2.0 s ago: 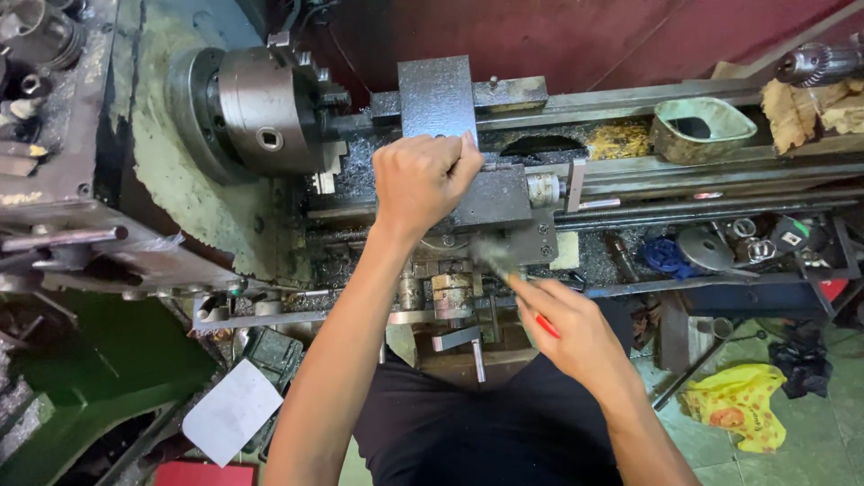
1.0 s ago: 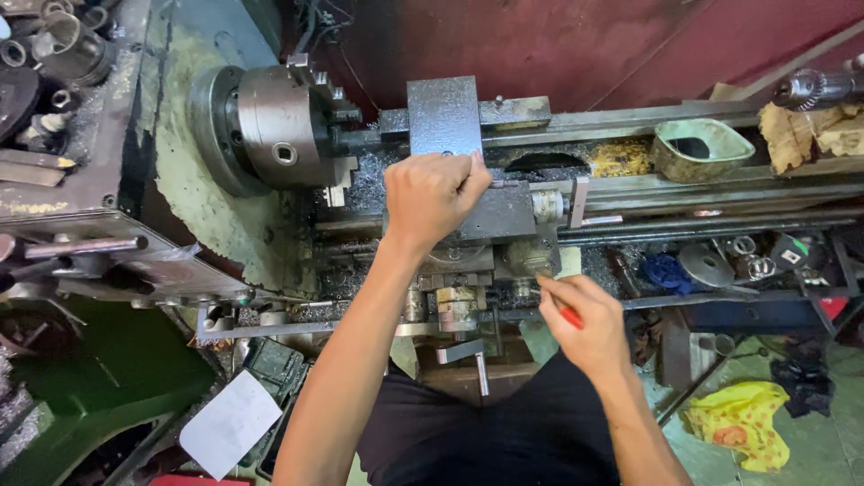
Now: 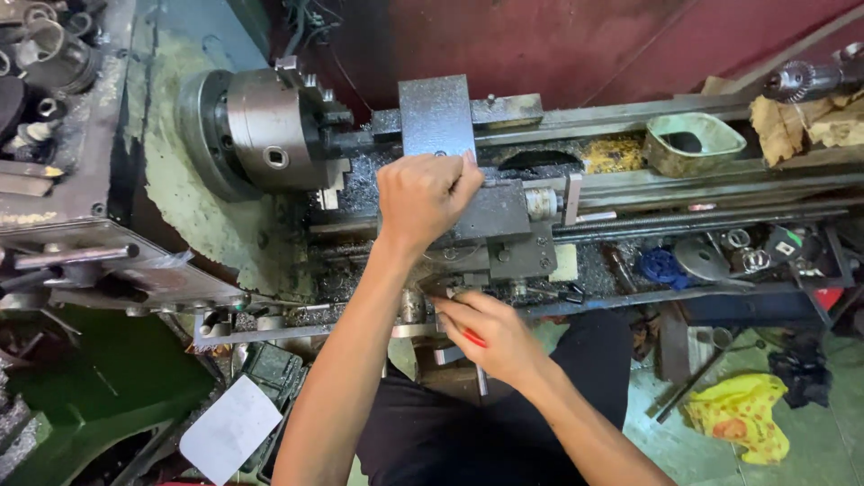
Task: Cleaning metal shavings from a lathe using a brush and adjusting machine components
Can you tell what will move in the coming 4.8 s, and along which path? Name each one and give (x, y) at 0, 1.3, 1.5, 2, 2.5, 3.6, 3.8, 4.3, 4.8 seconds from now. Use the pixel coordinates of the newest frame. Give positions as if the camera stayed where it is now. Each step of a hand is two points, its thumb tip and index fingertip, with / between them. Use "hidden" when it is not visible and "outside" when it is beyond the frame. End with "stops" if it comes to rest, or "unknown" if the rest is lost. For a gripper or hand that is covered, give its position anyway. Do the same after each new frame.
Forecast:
small paintbrush with red-tipped wooden handle: (443, 305) (532, 279) (456, 306) (444, 305) (450, 307) (470, 294) (448, 286) (441, 292) (443, 296)
right hand: (444, 317)/(438, 307) (516, 291)/(515, 282) (454, 314)/(449, 307) (441, 311)/(437, 302) (449, 316)/(448, 307) (469, 302)/(464, 295) (437, 297)/(439, 290) stops

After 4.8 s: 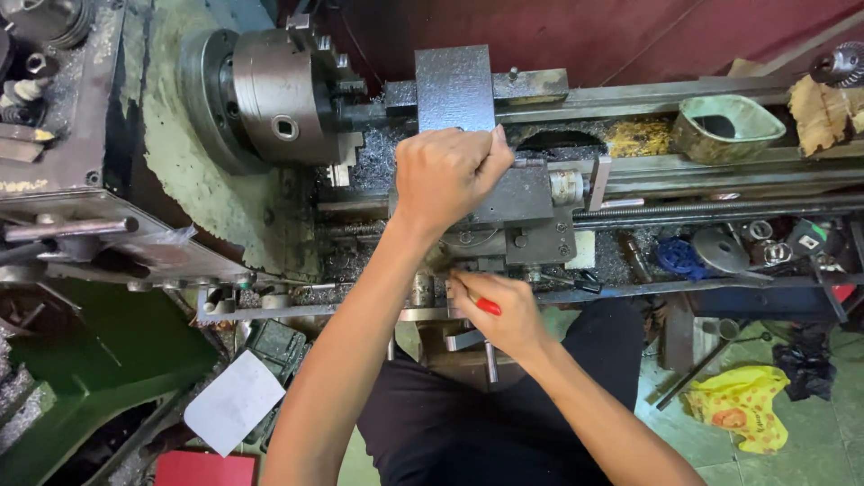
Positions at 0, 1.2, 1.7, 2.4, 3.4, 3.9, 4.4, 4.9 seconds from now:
small paintbrush with red-tipped wooden handle: (459, 282) (512, 288) (496, 289) (513, 296) (506, 285) (463, 283) (455, 292) (454, 283)
right hand: (452, 288)/(452, 277) (504, 293)/(505, 288) (486, 294)/(488, 286) (498, 302)/(500, 295) (497, 289)/(497, 281) (452, 293)/(455, 283) (453, 304)/(445, 286) (458, 306)/(452, 291)

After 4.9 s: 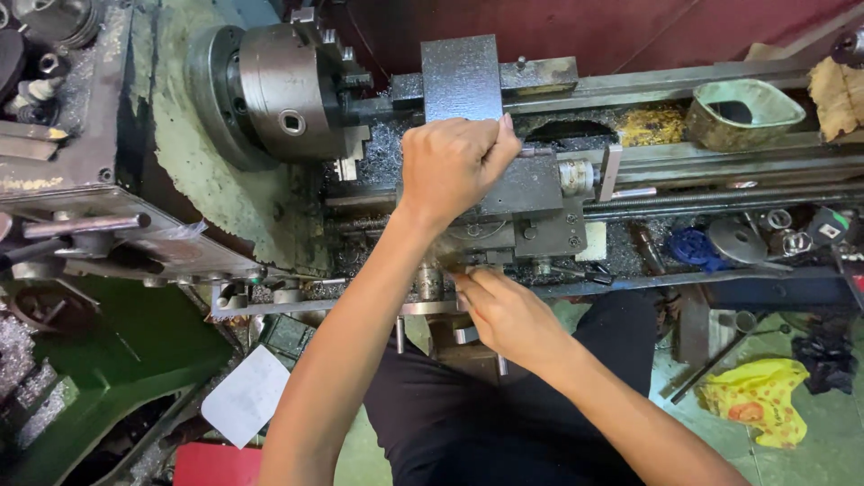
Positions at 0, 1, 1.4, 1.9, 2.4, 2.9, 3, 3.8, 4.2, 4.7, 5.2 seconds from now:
small paintbrush with red-tipped wooden handle: (460, 277) (482, 261) (477, 251) (469, 251) (469, 258) (476, 267) (457, 266) (534, 271) (536, 267) (534, 269) (517, 279)
left hand: (506, 120)/(480, 170) (504, 117)/(479, 168) (509, 120)/(478, 164) (486, 164)/(474, 159) stops
right hand: (464, 299)/(458, 284) (481, 271)/(475, 264) (479, 262)/(482, 260) (465, 261)/(460, 248) (463, 265)/(459, 255) (471, 273)/(467, 263) (459, 275)/(454, 262) (531, 278)/(523, 261) (532, 267)/(525, 252) (531, 271)/(525, 258) (520, 289)/(515, 268)

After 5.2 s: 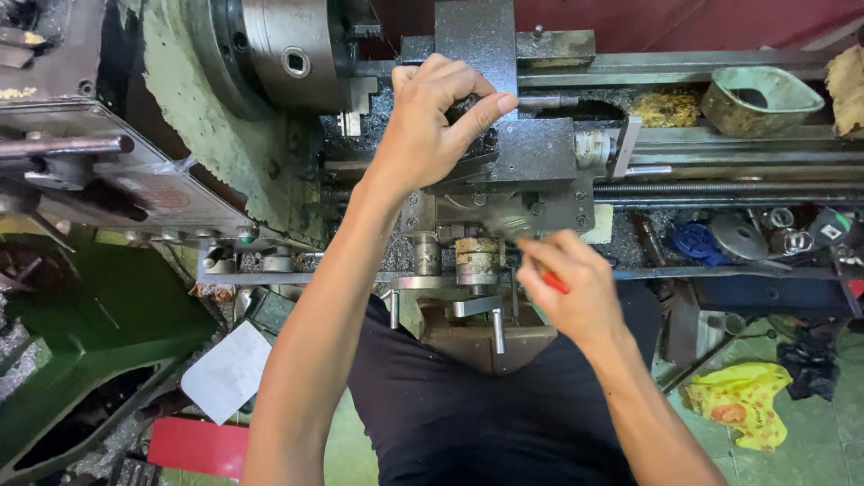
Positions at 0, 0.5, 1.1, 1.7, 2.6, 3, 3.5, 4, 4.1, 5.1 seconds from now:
small paintbrush with red-tipped wooden handle: (528, 251) (563, 254) (570, 254) (551, 264) (545, 260) (523, 259) (497, 258) (480, 254) (511, 258) (518, 240)
right hand: (530, 261)/(526, 239) (555, 260)/(551, 243) (558, 263)/(555, 243) (542, 276)/(538, 252) (539, 270)/(538, 252) (523, 267)/(517, 245) (500, 271)/(494, 245) (484, 271)/(478, 244) (505, 271)/(499, 245) (517, 249)/(510, 235)

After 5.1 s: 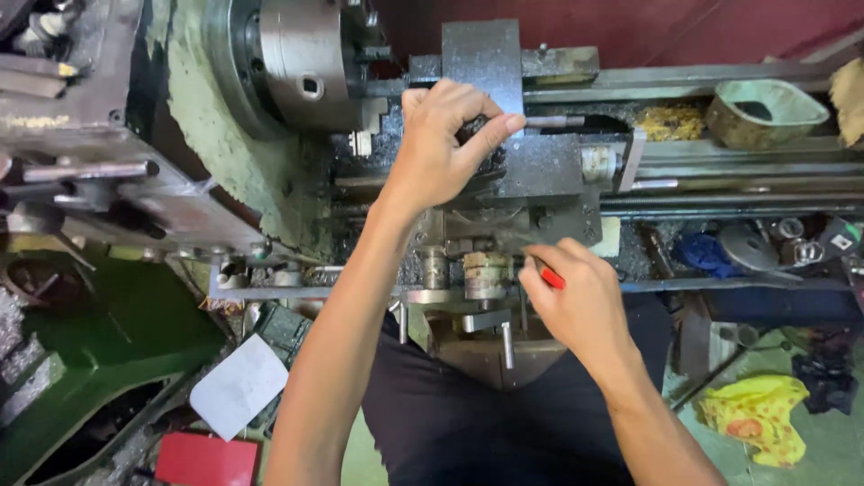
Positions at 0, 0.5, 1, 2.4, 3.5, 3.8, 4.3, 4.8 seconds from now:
small paintbrush with red-tipped wooden handle: (528, 258) (539, 263) (586, 246) (486, 286) (489, 285) (572, 265) (515, 266) (489, 265)
right hand: (527, 267)/(520, 253) (542, 269)/(532, 255) (580, 257)/(569, 244) (486, 290)/(484, 278) (486, 288)/(483, 277) (563, 273)/(561, 261) (513, 276)/(509, 265) (487, 275)/(483, 262)

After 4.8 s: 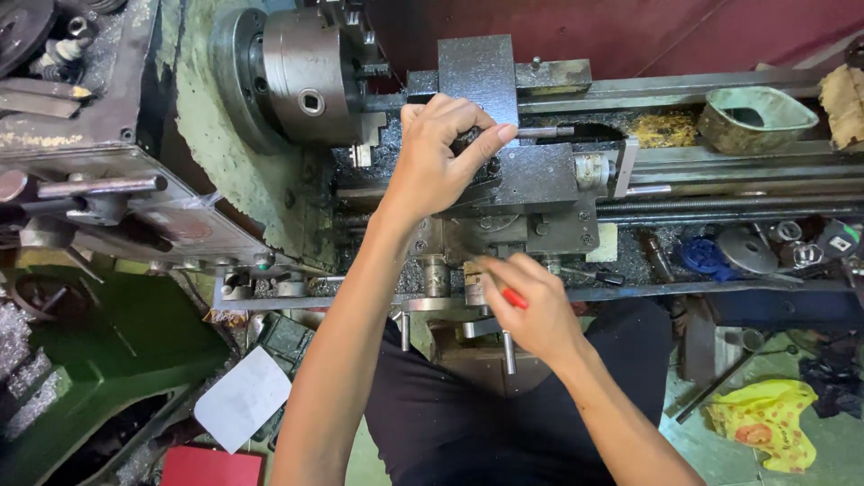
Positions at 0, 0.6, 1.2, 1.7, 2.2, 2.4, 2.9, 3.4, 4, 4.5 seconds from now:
small paintbrush with red-tipped wooden handle: (486, 271) (494, 270) (593, 256) (592, 282) (610, 270) (564, 279) (588, 266) (611, 264) (619, 267) (598, 267)
right hand: (484, 281)/(480, 268) (492, 282)/(487, 270) (589, 261)/(584, 251) (562, 284)/(556, 270) (601, 284)/(595, 274) (565, 287)/(559, 277) (592, 271)/(590, 264) (609, 265)/(606, 261) (620, 265)/(616, 258) (598, 269)/(594, 261)

